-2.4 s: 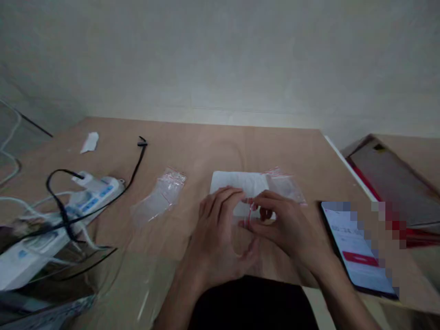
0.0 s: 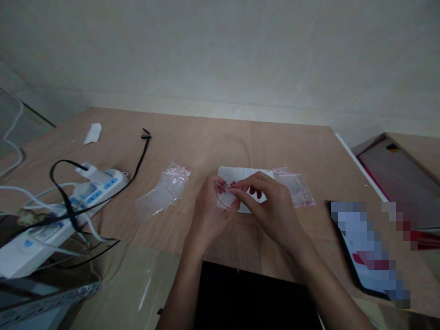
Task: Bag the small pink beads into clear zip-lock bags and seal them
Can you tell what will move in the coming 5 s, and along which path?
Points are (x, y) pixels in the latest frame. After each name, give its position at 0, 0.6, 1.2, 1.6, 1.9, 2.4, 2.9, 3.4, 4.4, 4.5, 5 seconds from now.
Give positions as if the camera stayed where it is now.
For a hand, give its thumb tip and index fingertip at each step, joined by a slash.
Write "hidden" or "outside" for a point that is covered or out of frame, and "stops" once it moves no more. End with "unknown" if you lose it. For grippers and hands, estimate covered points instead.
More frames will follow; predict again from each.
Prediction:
clear zip-lock bag: (224, 196) (238, 204) (243, 206) (247, 210) (250, 208) (297, 189) stops
clear zip-lock bag: hidden hidden hidden hidden hidden hidden (168, 192) (202, 197) (213, 217) stops
pinch of small pink beads: (231, 187) (243, 218) hidden hidden hidden (307, 209) hidden hidden hidden hidden hidden
left hand: (235, 197)/(224, 185) (231, 191)/(232, 194) (244, 197)/(243, 198) (248, 197)/(247, 201) (249, 199)/(252, 204) (163, 179)/(166, 195) (163, 193)/(163, 197) (210, 199)/(211, 201) (228, 220)/(218, 215) (227, 220)/(218, 215) (221, 219)/(215, 218)
right hand: (231, 188)/(229, 190) (250, 192)/(250, 180) (249, 194)/(246, 199) (251, 198)/(247, 201) (260, 199)/(253, 202) (301, 171)/(301, 166) (284, 174)/(282, 169) (222, 196)/(216, 192) (237, 183)/(231, 181) (235, 182)/(229, 183) (237, 181)/(233, 185)

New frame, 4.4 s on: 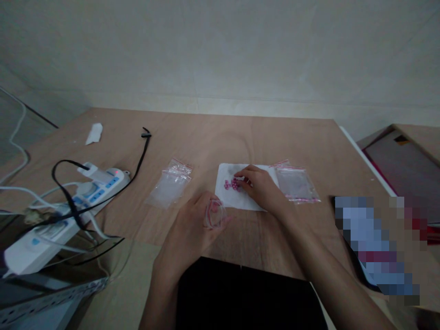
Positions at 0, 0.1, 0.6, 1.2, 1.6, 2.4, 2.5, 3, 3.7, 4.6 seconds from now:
clear zip-lock bag: (214, 214) (214, 213) (211, 213) (206, 212) (208, 204) (146, 206) (150, 205) (201, 199) (242, 211) (248, 215)
pinch of small pink beads: (236, 183) (236, 183) (237, 182) (239, 180) (210, 195) hidden hidden hidden (233, 223) hidden
left hand: (230, 216)/(219, 211) (229, 216)/(219, 211) (223, 215)/(217, 215) (220, 213)/(213, 212) (221, 202)/(216, 195) (166, 192)/(159, 197) (172, 194)/(163, 197) (221, 209)/(199, 189) (231, 196)/(230, 200) (240, 203)/(241, 206)
right hand: (238, 179)/(233, 177) (236, 178)/(231, 179) (239, 177)/(235, 181) (241, 177)/(238, 180) (215, 197)/(209, 198) (185, 190)/(184, 191) (186, 188)/(185, 191) (202, 213)/(204, 214) (250, 197)/(249, 195) (251, 206)/(250, 208)

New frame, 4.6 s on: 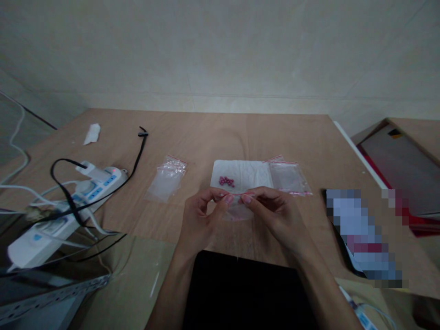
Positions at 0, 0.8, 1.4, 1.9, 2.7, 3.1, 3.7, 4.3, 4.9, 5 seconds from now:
clear zip-lock bag: (237, 207) (237, 207) (235, 215) (290, 177) (283, 179) stops
clear zip-lock bag: hidden hidden hidden (170, 176) (210, 187) (215, 202) (202, 199) (206, 198) (213, 200) (211, 197)
pinch of small pink beads: hidden hidden (229, 228) (287, 191) hidden hidden hidden hidden hidden hidden
pinch of small pink beads: hidden hidden hidden hidden hidden hidden (228, 180) (228, 179) (208, 197) hidden
left hand: (231, 197)/(232, 200) (237, 199)/(237, 203) (232, 204)/(233, 206) (188, 179)/(159, 165) (221, 199)/(207, 171) (223, 205)/(218, 187) (214, 199)/(206, 188) (218, 199)/(210, 187) (223, 202)/(220, 191) (227, 200)/(215, 188)
right hand: (240, 198)/(240, 200) (242, 199)/(236, 203) (247, 203)/(240, 210) (304, 158)/(304, 151) (216, 189)/(208, 190) (220, 197)/(219, 194) (230, 181)/(226, 183) (229, 177)/(225, 180) (212, 197)/(201, 197) (208, 204)/(204, 202)

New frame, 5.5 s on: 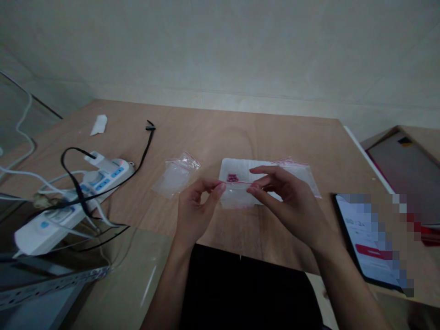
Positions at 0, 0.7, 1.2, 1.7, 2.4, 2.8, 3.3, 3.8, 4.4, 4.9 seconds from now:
clear zip-lock bag: (236, 195) (236, 200) (240, 204) (246, 208) (307, 186) (307, 188) stops
clear zip-lock bag: hidden hidden hidden hidden hidden (191, 172) (201, 185) (208, 205) (212, 210) (212, 209)
left hand: (224, 186)/(222, 187) (231, 190)/(230, 193) (236, 193)/(235, 195) (244, 198)/(249, 202) unknown
right hand: (248, 188)/(247, 175) (241, 194)/(242, 196) (245, 196)/(247, 200) (252, 196)/(251, 203) (315, 158)/(315, 164) (280, 164)/(276, 159) (218, 180)/(217, 176) (217, 212)/(219, 205) (234, 182)/(232, 175) (239, 175)/(234, 179)

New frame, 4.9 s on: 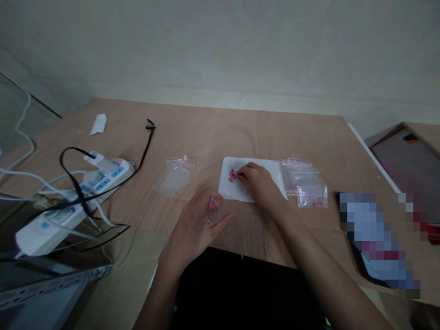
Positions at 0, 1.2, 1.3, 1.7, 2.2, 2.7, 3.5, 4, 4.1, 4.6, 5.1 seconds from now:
clear zip-lock bag: (214, 209) (214, 203) (214, 203) (215, 201) (224, 206) (232, 207) (245, 204) (247, 208) (247, 209) (251, 207) (259, 211)
pinch of small pink beads: (236, 174) (246, 172) (247, 173) (241, 173) (222, 200) hidden hidden hidden hidden hidden hidden
left hand: (231, 214)/(221, 206) (232, 207)/(222, 200) (232, 205)/(222, 199) (234, 204)/(225, 196) (242, 204)/(233, 197) (240, 207)/(227, 189) (239, 196)/(238, 197) (248, 201)/(247, 204) (248, 202)/(247, 206) (250, 198)/(250, 200) (237, 200)/(249, 206)
right hand: (240, 174)/(236, 178) (249, 171)/(245, 174) (250, 171)/(245, 174) (244, 178)/(239, 177) (224, 201)/(221, 204) (248, 198)/(244, 201) (254, 196)/(253, 198) (248, 201)/(247, 204) (249, 201)/(247, 205) (258, 201)/(248, 203) (278, 200)/(267, 197)

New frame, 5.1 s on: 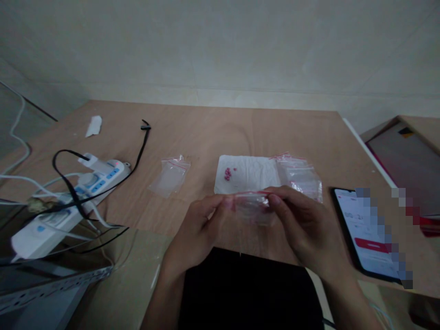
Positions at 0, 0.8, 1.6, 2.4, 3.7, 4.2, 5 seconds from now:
clear zip-lock bag: (252, 208) (306, 187) stops
clear zip-lock bag: hidden (176, 172) (176, 170) (179, 169) (230, 210) (230, 213) (231, 213)
left hand: (230, 197)/(242, 203) (187, 184)/(177, 167) (184, 173)/(172, 165) (171, 169)/(174, 168) (225, 191)/(226, 203) (231, 192)/(230, 200) (238, 220)/(235, 202)
right hand: (270, 196)/(260, 194) (220, 200)/(205, 187) (231, 189)/(218, 181) (249, 190)/(239, 182) (235, 214)/(240, 205) (231, 214)/(236, 196) (230, 215)/(224, 209)

